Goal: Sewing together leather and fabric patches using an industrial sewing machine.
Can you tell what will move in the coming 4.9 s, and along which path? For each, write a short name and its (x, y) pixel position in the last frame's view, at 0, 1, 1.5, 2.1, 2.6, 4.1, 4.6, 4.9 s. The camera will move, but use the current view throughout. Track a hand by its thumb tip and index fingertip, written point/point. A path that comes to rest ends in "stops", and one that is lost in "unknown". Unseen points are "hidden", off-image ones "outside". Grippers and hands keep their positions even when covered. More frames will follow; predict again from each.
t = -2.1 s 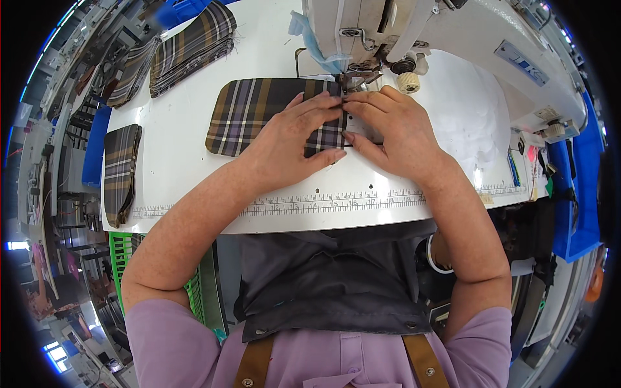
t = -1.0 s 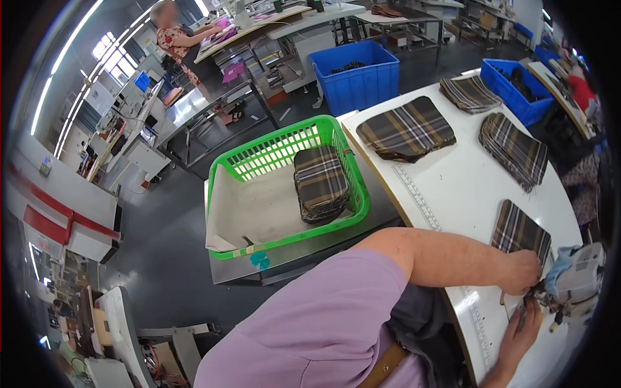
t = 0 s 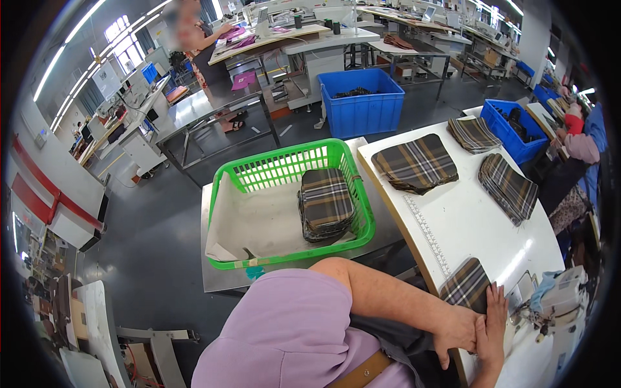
brown plaid fabric patch: (470, 294) (470, 298) (470, 307) (470, 309) (466, 298) (510, 190) stops
left hand: (438, 367)/(476, 352) (452, 359)/(480, 350) (474, 305)/(488, 263) (463, 302)/(479, 262) (455, 302)/(465, 308) (511, 361)/(518, 359) (516, 372)/(524, 366) (523, 364)/(524, 363)
right hand: (481, 315)/(491, 288) (484, 301)/(494, 278) (479, 306)/(497, 283) (474, 332)/(498, 311) (475, 341)/(503, 322) (462, 383)/(471, 380) (468, 383)/(476, 382) (473, 385)/(480, 382)

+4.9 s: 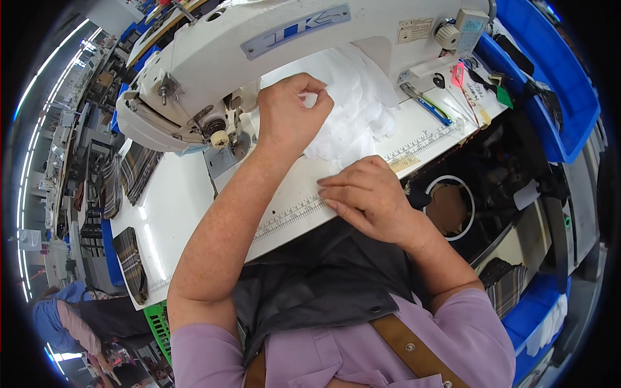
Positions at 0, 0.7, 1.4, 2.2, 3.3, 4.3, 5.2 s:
brown plaid fabric patch: (130, 263) (130, 263) (133, 256) (136, 254) (148, 254) (210, 273) (215, 272)
thin white lining piece: (335, 102) (255, 233) (229, 223) (231, 226) (245, 232) (192, 249) hidden
left hand: (324, 99)/(324, 96) (282, 277)/(287, 272) (149, 271)/(142, 268) (153, 276)/(145, 271) (185, 261)/(173, 253) (198, 252)/(195, 251) (192, 251)/(189, 251)
right hand: (332, 203)/(328, 193) (284, 199)/(273, 190) (241, 202)/(227, 176) (243, 203)/(230, 178) (234, 189)/(234, 184) (221, 256)/(228, 251) (223, 247)/(229, 244)

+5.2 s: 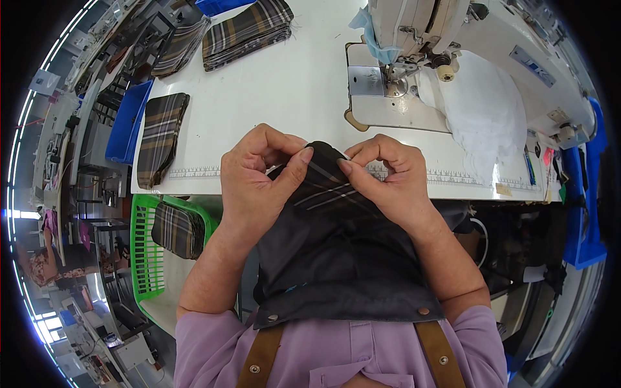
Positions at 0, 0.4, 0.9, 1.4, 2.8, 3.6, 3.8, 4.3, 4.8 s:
brown plaid fabric patch: (323, 190) (336, 175) (352, 152) (350, 135) (354, 116) (349, 120) (352, 105) (349, 72) (327, 78)
left hand: (306, 151)/(301, 150) (332, 124)/(326, 120) (376, 90)/(372, 86) (378, 78)/(376, 59) (365, 172)/(374, 165) (373, 155)/(388, 125) (376, 145)/(391, 114) (372, 115)/(380, 107) (375, 99)/(380, 88)
right hand: (342, 167)/(351, 168) (359, 148)/(361, 144) (397, 124)/(387, 115) (400, 110)/(392, 103) (386, 202)/(390, 179) (391, 200)/(393, 178) (395, 179)/(397, 162) (396, 129)/(397, 116) (396, 112)/(397, 97)

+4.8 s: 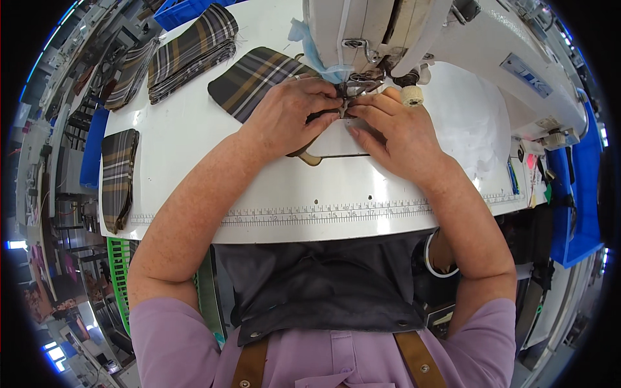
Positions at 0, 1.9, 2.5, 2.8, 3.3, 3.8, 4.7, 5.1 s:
brown plaid fabric patch: (275, 100) (304, 155) (302, 111) (299, 87) (274, 90) (277, 124) (270, 114) (290, 134)
left hand: (331, 118)/(337, 104) (350, 177)/(336, 99) (339, 173)/(342, 128) (328, 136)/(336, 127) (328, 115)/(337, 103) (331, 152)/(340, 114) (325, 111)/(334, 98) (339, 115)/(332, 88)

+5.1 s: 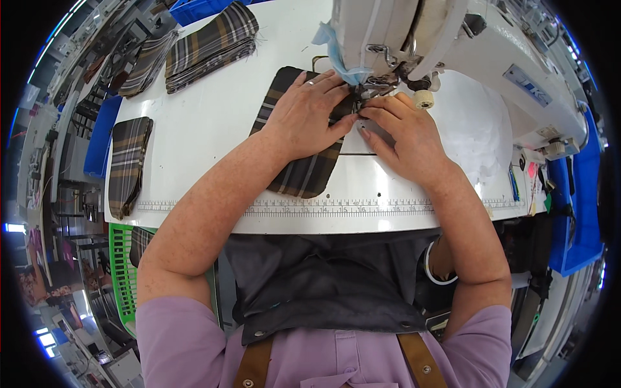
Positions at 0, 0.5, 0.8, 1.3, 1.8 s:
brown plaid fabric patch: (303, 132) (272, 187) (240, 186) (245, 203) (206, 37)
left hand: (350, 116)/(345, 91) (326, 207)/(342, 160) (299, 250)/(317, 198) (239, 236)/(253, 213) (199, 38)/(201, 22)
right hand: (368, 133)/(366, 114) (342, 160)/(333, 131) (289, 192)/(265, 143) (290, 140)/(284, 103) (285, 143)/(282, 119)

